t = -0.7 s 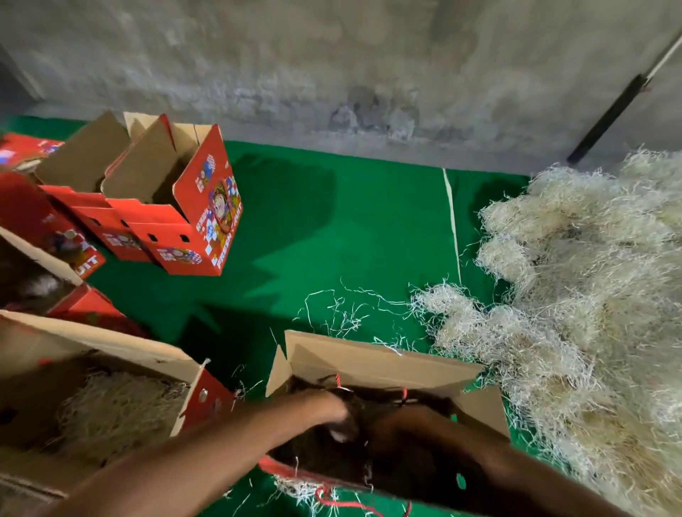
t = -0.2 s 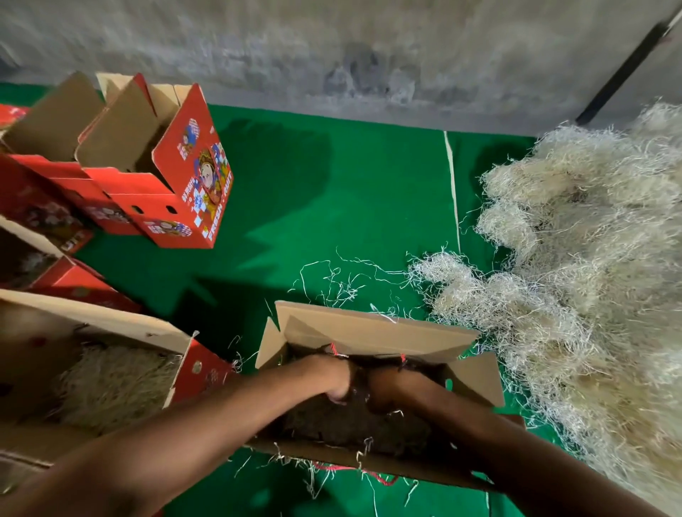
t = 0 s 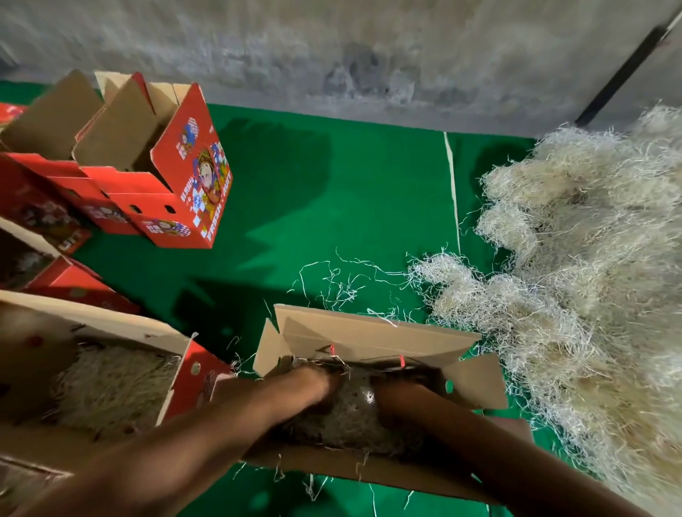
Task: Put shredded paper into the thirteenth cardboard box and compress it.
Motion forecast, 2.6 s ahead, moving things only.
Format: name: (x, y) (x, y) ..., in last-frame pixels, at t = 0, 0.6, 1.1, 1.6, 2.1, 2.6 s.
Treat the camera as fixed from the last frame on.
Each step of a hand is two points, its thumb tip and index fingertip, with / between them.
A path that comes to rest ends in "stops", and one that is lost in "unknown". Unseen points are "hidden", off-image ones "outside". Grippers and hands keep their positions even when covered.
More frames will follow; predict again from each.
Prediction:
red printed cardboard box: (375, 400) (375, 400) (384, 440) (377, 405) (373, 348) (285, 317)
bunch of shredded paper: (352, 414) (359, 404) (378, 401) stops
left hand: (327, 390)/(328, 388) (305, 415)/(299, 409) (407, 346)/(411, 345) (413, 319)/(426, 307) (482, 316)/(468, 276) (416, 277)/(401, 236)
right hand: (384, 409)/(378, 389) (400, 440)/(404, 433) (419, 362)/(421, 371) (464, 388)/(484, 355) (480, 348)/(438, 342) (376, 298)/(340, 306)

